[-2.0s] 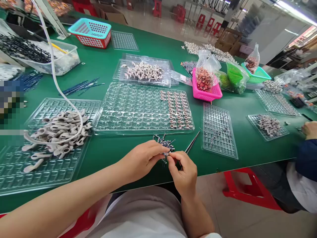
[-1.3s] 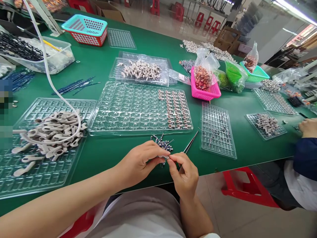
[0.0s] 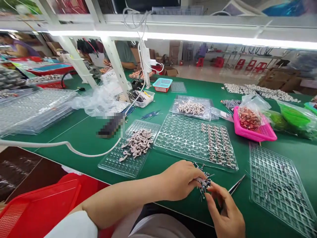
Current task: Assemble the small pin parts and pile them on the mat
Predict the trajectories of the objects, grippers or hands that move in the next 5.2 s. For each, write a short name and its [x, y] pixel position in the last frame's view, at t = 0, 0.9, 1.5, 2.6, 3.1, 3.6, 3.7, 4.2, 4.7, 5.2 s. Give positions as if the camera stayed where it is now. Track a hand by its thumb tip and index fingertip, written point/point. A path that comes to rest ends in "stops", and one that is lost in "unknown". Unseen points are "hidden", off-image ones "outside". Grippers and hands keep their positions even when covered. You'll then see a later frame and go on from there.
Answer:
grey earbud shell with copper inside: hidden hidden hidden hidden [200, 164] [192, 181] [192, 182] hidden hidden hidden
thin blue wired pin part: hidden hidden hidden hidden hidden [208, 198] [207, 198] [208, 195] [214, 205] [215, 190]
left hand: [201, 183]/[205, 180] [209, 135]/[207, 132] [204, 131]/[203, 128] [209, 130]/[206, 126] [203, 166]/[205, 163] [190, 187]/[197, 184] [193, 186]/[198, 185] [212, 198]/[201, 200] [221, 209]/[207, 207] [217, 186]/[207, 189]
right hand: [208, 195]/[210, 186] [213, 197]/[210, 192] [212, 198]/[208, 193] [218, 201]/[214, 197] [208, 200]/[205, 202] [213, 203]/[211, 204] [212, 203]/[210, 204] [214, 204]/[210, 201] [218, 210]/[215, 207] [219, 198]/[216, 196]

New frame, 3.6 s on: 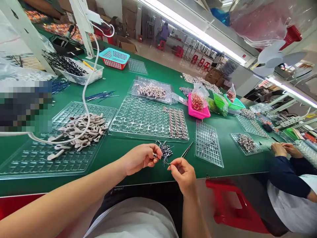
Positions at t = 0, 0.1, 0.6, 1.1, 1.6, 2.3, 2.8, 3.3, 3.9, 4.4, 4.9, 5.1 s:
grey earbud shell with copper inside: [155, 155] [155, 155] hidden hidden hidden hidden [169, 149] [168, 153] [168, 155] [169, 157] stops
thin blue wired pin part: [168, 164] [167, 164] [168, 160] [172, 166] [173, 156] [176, 155] [177, 155] [176, 157] [175, 158] [174, 158] hidden hidden
left hand: [153, 159]/[159, 156] [156, 158]/[160, 156] [170, 161]/[163, 166] [177, 165]/[167, 169] [174, 153]/[167, 158] [168, 151]/[165, 155] [169, 149]/[172, 152] [169, 154]/[169, 154] [171, 158]/[169, 157] stops
right hand: [172, 166]/[170, 167] [171, 166]/[169, 167] [172, 166]/[170, 164] [175, 168]/[173, 167] [176, 161]/[174, 160] [181, 160]/[179, 160] [182, 161]/[181, 160] [181, 164]/[180, 162] [178, 163]/[177, 162] [176, 162]/[175, 162] [174, 163]/[173, 161] [175, 163]/[174, 158]

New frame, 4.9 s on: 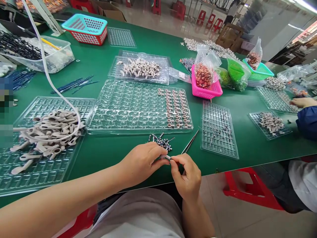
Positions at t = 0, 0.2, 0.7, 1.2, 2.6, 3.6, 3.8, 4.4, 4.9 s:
grey earbud shell with copper inside: [166, 157] [167, 158] [166, 158] [167, 160] [168, 161] [166, 158] [117, 141] hidden hidden
left hand: [169, 159]/[165, 156] [170, 160]/[165, 158] [171, 161]/[166, 159] [170, 163]/[167, 161] [170, 163]/[169, 164] [159, 155]/[161, 157] [113, 139]/[118, 140] [84, 97]/[86, 93] [163, 93]/[162, 89]

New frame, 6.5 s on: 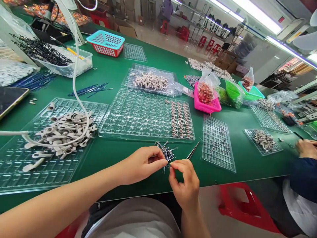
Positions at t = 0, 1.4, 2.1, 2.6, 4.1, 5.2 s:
grey earbud shell with copper inside: [152, 160] [157, 161] [159, 162] [162, 160] [161, 161] [164, 166]
left hand: [168, 160]/[163, 166] [171, 168]/[164, 172] [171, 167]/[167, 170] [164, 164]/[169, 160] [163, 165]/[164, 161] [165, 165]/[163, 167]
right hand: [174, 169]/[172, 167] [176, 171]/[174, 172] [177, 172]/[175, 172] [177, 171]/[175, 170] [173, 170]/[171, 170] [169, 171]/[167, 169]

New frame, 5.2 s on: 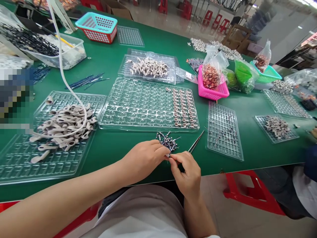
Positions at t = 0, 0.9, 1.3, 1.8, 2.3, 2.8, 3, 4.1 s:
grey earbud shell with copper inside: [167, 155] [170, 155] [172, 156] [173, 158] stops
left hand: [167, 155]/[166, 157] [169, 156]/[171, 154] [170, 157]/[172, 154] [169, 158]/[173, 156] [169, 158]/[174, 157] [170, 159]/[173, 158] [171, 160]/[174, 160] [169, 158]/[175, 160]
right hand: [172, 161]/[169, 159] [175, 161]/[175, 158] [177, 162]/[177, 159] [177, 163]/[177, 159] [176, 163]/[176, 159] [176, 162]/[176, 160] stops

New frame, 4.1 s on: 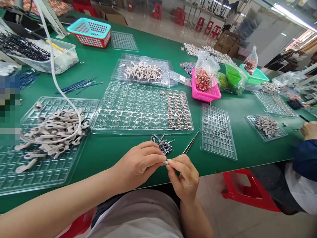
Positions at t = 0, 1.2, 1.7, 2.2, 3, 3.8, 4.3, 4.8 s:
grey earbud shell with copper inside: [166, 162] [37, 130] hidden hidden hidden hidden hidden hidden
grey earbud shell with copper inside: hidden hidden hidden hidden hidden [151, 151] [152, 155] [152, 158]
thin blue wired pin part: hidden hidden hidden hidden hidden [162, 161] [163, 162] [169, 164]
left hand: [163, 161]/[169, 162] [50, 128]/[55, 123] [144, 101]/[144, 98] [166, 91]/[163, 87] [158, 139]/[159, 140] [167, 156]/[164, 158] [162, 164]/[163, 166] [166, 165]/[163, 168]
right hand: [169, 166]/[168, 164] [173, 166]/[170, 161] [172, 165]/[168, 163] [174, 165]/[171, 164] [172, 150]/[171, 148] [166, 160]/[164, 161] [169, 165]/[166, 162] [173, 167]/[172, 164]

